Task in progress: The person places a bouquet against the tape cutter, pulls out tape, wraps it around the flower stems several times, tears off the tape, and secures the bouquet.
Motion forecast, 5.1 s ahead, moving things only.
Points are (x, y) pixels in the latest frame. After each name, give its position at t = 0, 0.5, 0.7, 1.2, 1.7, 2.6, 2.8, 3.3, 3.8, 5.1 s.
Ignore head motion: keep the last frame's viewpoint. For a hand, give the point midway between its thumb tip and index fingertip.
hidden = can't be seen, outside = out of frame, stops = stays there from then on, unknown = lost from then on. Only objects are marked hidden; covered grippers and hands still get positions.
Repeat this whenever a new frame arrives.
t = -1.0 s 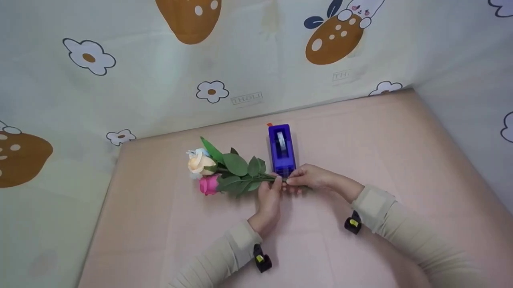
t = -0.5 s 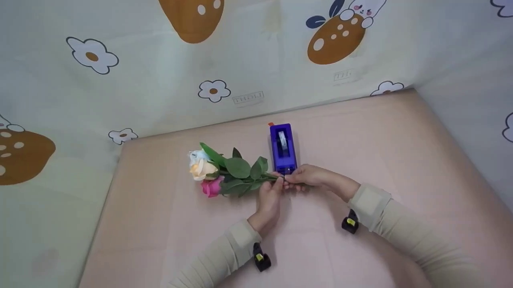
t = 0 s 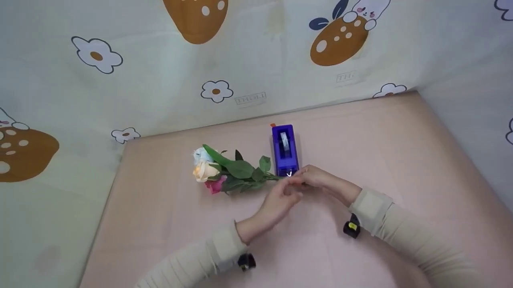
bouquet of artificial flowers: (241, 174) (226, 168) (227, 167) (232, 164) (229, 174) (240, 151) (246, 134) (250, 125) (251, 120) (266, 118)
left hand: (297, 187) (279, 163) stops
right hand: (290, 185) (287, 187) (287, 186) (284, 186) (286, 197) (293, 176) (296, 168) (290, 170) (285, 165) (282, 170)

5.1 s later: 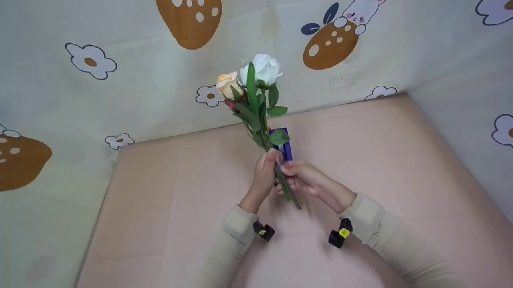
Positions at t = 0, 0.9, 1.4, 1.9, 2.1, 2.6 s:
bouquet of artificial flowers: (261, 122) (266, 121) (268, 122) (267, 122) (264, 123) (209, 152)
left hand: (273, 159) (274, 159) (274, 164) (279, 165) (268, 164) (209, 181)
right hand: (277, 172) (273, 180) (275, 180) (271, 177) (280, 172) (349, 159)

